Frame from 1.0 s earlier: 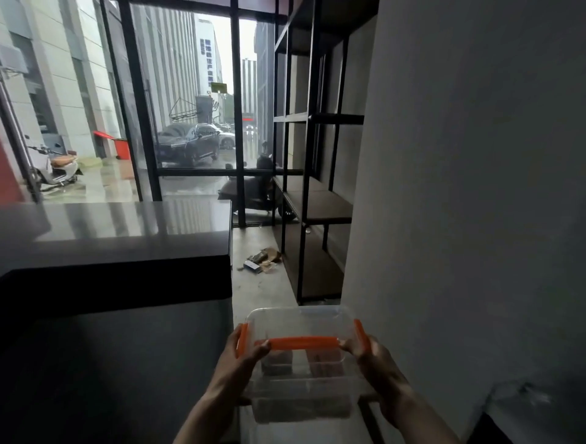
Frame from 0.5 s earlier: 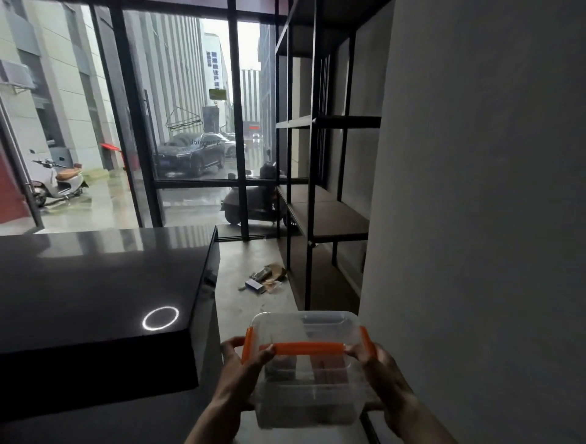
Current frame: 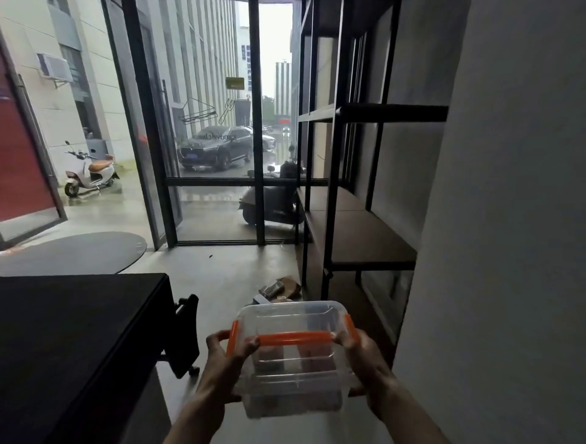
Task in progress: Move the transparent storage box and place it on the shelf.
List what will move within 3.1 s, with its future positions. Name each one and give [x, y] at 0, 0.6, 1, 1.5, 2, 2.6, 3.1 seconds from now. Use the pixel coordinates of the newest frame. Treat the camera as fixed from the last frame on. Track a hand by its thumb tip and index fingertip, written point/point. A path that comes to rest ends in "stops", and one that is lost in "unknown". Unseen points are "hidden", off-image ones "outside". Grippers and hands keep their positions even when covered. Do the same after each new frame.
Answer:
transparent storage box with orange handle: [293, 355] [262, 225] [267, 200] [301, 188] [328, 195] [330, 220] [332, 223]
left hand: [259, 337]/[234, 331] [247, 213]/[235, 217] [257, 192]/[247, 193] [294, 179]/[291, 181] [326, 191]/[327, 189] [327, 215]/[332, 213] [328, 218]/[335, 217]
right hand: [337, 326]/[337, 330] [279, 214]/[282, 221] [280, 193]/[287, 195] [312, 184]/[322, 187] [333, 192]/[340, 198] [335, 219]/[344, 227] [336, 224]/[345, 231]

